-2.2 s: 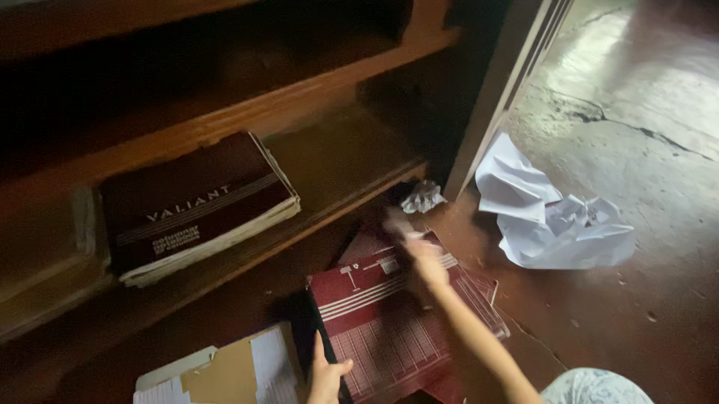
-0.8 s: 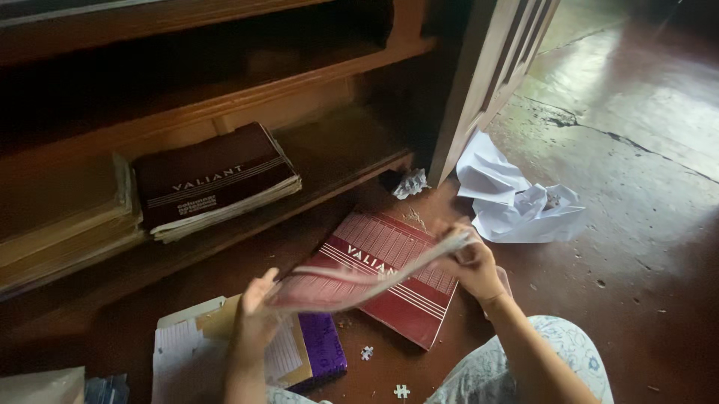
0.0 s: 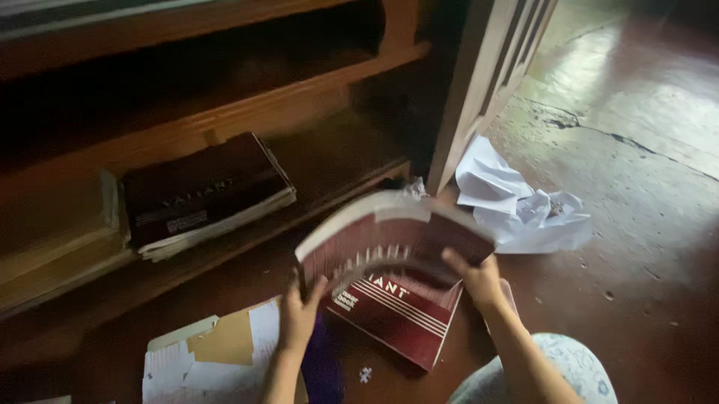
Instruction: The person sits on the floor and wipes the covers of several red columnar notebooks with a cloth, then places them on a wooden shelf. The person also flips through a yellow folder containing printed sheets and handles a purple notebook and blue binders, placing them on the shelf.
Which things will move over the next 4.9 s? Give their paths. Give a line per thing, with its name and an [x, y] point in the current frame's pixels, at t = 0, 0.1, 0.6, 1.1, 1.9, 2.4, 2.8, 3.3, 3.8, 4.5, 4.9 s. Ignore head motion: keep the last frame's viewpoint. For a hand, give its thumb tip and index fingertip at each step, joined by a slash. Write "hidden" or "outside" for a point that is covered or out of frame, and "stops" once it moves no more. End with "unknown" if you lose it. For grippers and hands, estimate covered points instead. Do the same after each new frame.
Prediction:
red Valiant columnar notebook: [391, 247] [379, 255] [375, 241] [354, 242] [223, 203] [219, 203] [218, 191] [211, 192] stops
red Valiant columnar notebook: [399, 309] [399, 309] [399, 309] [399, 309] [399, 309] [399, 309] [399, 309] [399, 309] [399, 309] [399, 309] [407, 281]
left hand: [319, 285]/[318, 277] [320, 294]/[314, 300] [320, 295]/[313, 307] [304, 293]/[297, 287] [144, 236]/[100, 229] [181, 276]/[196, 272] [180, 274]/[196, 269] [240, 253]/[240, 240] [379, 294]/[370, 282] [365, 295]/[340, 276] [340, 278]/[311, 262]
right hand: [449, 252]/[451, 243] [440, 262]/[438, 257] [444, 262]/[442, 244] [429, 261]/[424, 250] [339, 177]/[325, 186] [249, 264]/[251, 260] [217, 238]/[214, 238] [290, 263]/[291, 244] [433, 310]/[435, 300] [437, 302]/[459, 296] [434, 293]/[462, 281]

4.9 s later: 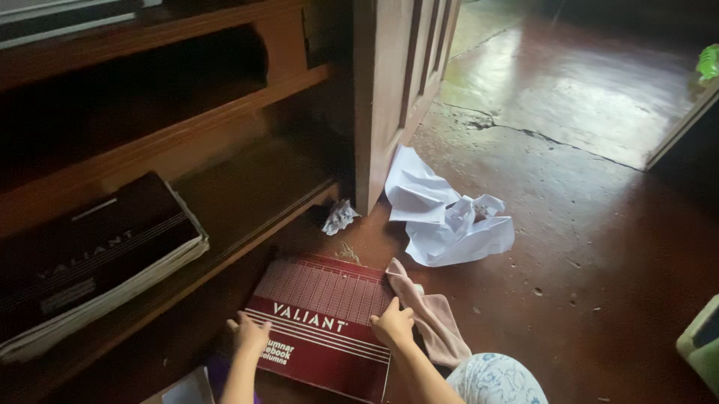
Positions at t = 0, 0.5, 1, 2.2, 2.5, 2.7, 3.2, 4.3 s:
red Valiant columnar notebook: [320, 322] [331, 322] [301, 339] [308, 313] [316, 331] [323, 338] [328, 331] [299, 310]
pink cloth: [433, 318] [433, 318] [416, 303] [275, 332] [309, 272] [367, 279] [300, 269] [421, 315]
left hand: [271, 319]/[235, 308] [275, 309]/[274, 311] [242, 368]/[226, 356] [256, 362]/[235, 355] [265, 367]/[239, 356] [272, 369]/[244, 355] [275, 362]/[251, 351] [212, 360]/[208, 332]
right hand: [371, 318]/[400, 297] [378, 306]/[394, 283] [415, 300]/[416, 293] [301, 316]/[291, 283] [326, 274]/[321, 243] [349, 259]/[352, 228] [296, 290]/[292, 255] [389, 278]/[388, 264]

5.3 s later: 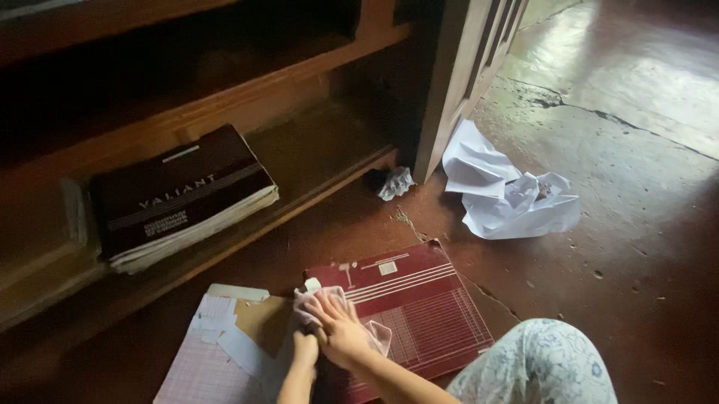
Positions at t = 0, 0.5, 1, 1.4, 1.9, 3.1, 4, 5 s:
red Valiant columnar notebook: [399, 316] [392, 310] [384, 317] [391, 307] [378, 300] [328, 274] [305, 278] [309, 265]
pink cloth: [340, 316] [375, 276] [431, 263] [391, 301] [487, 294] [502, 300] stops
left hand: [320, 320]/[322, 312] [326, 325]/[315, 310] [324, 320]/[309, 311] [329, 312]/[312, 303] [308, 304]/[295, 291] [272, 289]/[266, 301] [262, 297]/[256, 310] [261, 311]/[259, 319]
right hand: [329, 329]/[307, 304] [376, 291]/[364, 265] [417, 270]/[418, 239] [399, 318]/[387, 301] [475, 317]/[453, 276] [400, 267]/[395, 255] [388, 269]/[382, 258] [401, 278]/[395, 265]

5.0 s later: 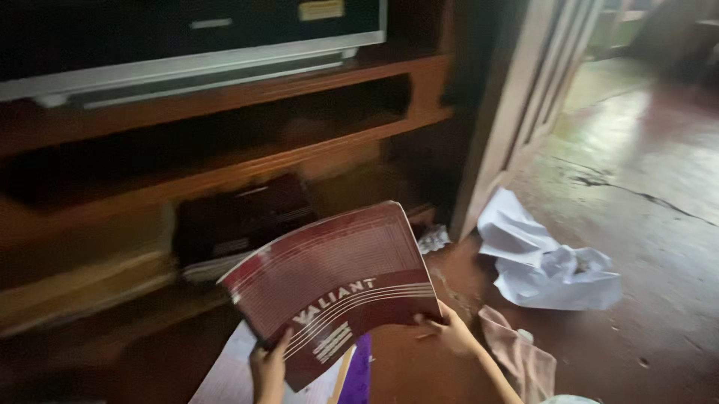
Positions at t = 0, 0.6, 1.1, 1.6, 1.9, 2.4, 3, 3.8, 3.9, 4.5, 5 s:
red Valiant columnar notebook: [335, 292] [270, 261] [243, 231] [238, 219] [238, 226] stops
yellow folder with printed sheets: [238, 376] [238, 376] [238, 376] [238, 376] [238, 376] [260, 356] [286, 298] [424, 299] [427, 302] [431, 310] [478, 366]
purple spiral notebook: [357, 373] [357, 373] [357, 373] [357, 373] [357, 373] [357, 373] [357, 373] [348, 373] [343, 371] [370, 369] [362, 317]
left hand: [289, 331]/[286, 339] [221, 298]/[230, 306] [207, 306]/[214, 308] [210, 281]/[202, 277] [220, 293]/[212, 288] [257, 362]/[248, 355] [296, 323]/[291, 315] [283, 375]/[245, 369] [288, 376]/[258, 372] [338, 355]/[317, 336] [345, 315]/[347, 303]
right hand: [417, 318]/[414, 305] [364, 273]/[360, 269] [316, 264]/[310, 272] [301, 241]/[297, 238] [309, 278]/[307, 272] [374, 355]/[379, 336] [436, 295]/[436, 289] [476, 312]/[476, 305] [472, 318]/[473, 310] [458, 327]/[463, 323] [467, 304]/[497, 293]

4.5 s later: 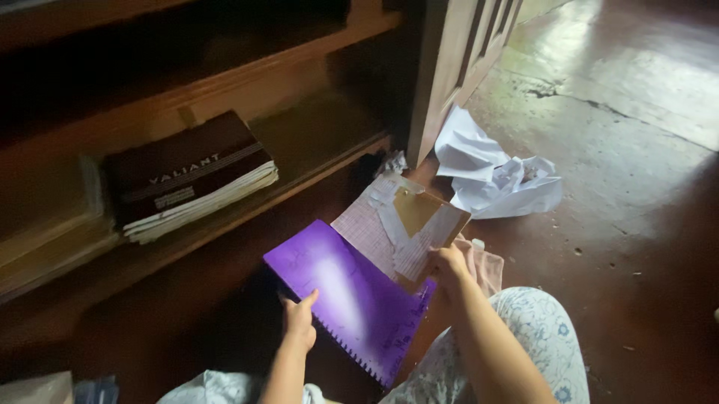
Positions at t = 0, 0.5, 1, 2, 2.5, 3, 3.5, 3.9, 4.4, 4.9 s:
pink cloth: [483, 267] [483, 267] [483, 267] [467, 255] [398, 221] [395, 203] [403, 150] [428, 220] [361, 215] [445, 220]
yellow folder with printed sheets: [401, 227] [449, 259] stops
purple spiral notebook: [348, 297] [334, 248] [382, 206] [312, 192] [345, 187] [363, 208] [342, 238] [356, 226] [307, 252] [336, 251]
left hand: [315, 288]/[292, 275] [317, 244]/[317, 233] [363, 221]/[359, 207] [311, 231]/[317, 230] [345, 238]/[347, 226] [346, 249]/[355, 237] [336, 256]/[344, 235] [335, 219]/[329, 203] [354, 250]/[353, 232] [306, 235]/[303, 227]
right hand: [427, 247]/[431, 243] [435, 221]/[462, 207] [390, 218]/[407, 192] [458, 224]/[468, 221] [402, 236]/[409, 210] [401, 197]/[403, 169] [419, 181]/[419, 148] [444, 246]/[431, 174] [377, 236]/[373, 209] [448, 212]/[461, 196]

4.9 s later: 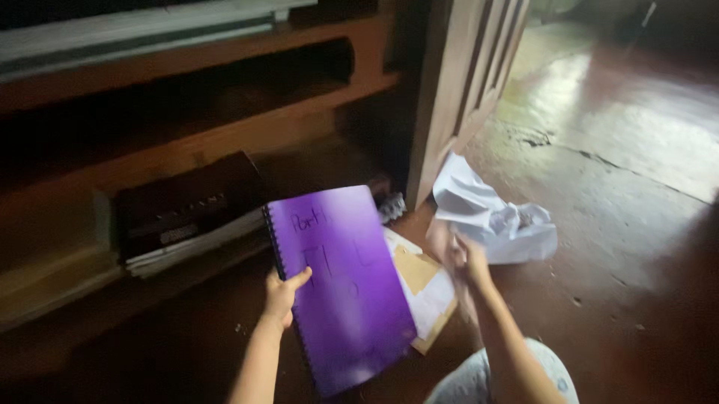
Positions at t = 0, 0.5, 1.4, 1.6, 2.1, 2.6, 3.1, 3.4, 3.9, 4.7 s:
pink cloth: [449, 256] [459, 269] [465, 285] [465, 285] [465, 285] [465, 285] [465, 285] [465, 285] hidden hidden
purple spiral notebook: [340, 286] [385, 287] [342, 262] [344, 254] [331, 273] [231, 303] [233, 329] [177, 323] [59, 277] [73, 257]
left hand: [310, 270]/[307, 262] [318, 274]/[309, 252] [308, 279]/[313, 277] [312, 289]/[315, 277] [312, 300]/[313, 295] [237, 341]/[237, 332] [213, 365]/[206, 357] [156, 374]/[144, 359] [35, 319]/[28, 318] [24, 286]/outside
right hand: [449, 248]/[462, 232] [438, 283]/[429, 264] [419, 270]/[408, 263] [409, 274]/[403, 268] [394, 268]/[388, 265] [319, 287]/[310, 286] [301, 288]/[304, 259] [280, 236]/[282, 236] [328, 211]/[332, 205] [290, 300]/[294, 258]

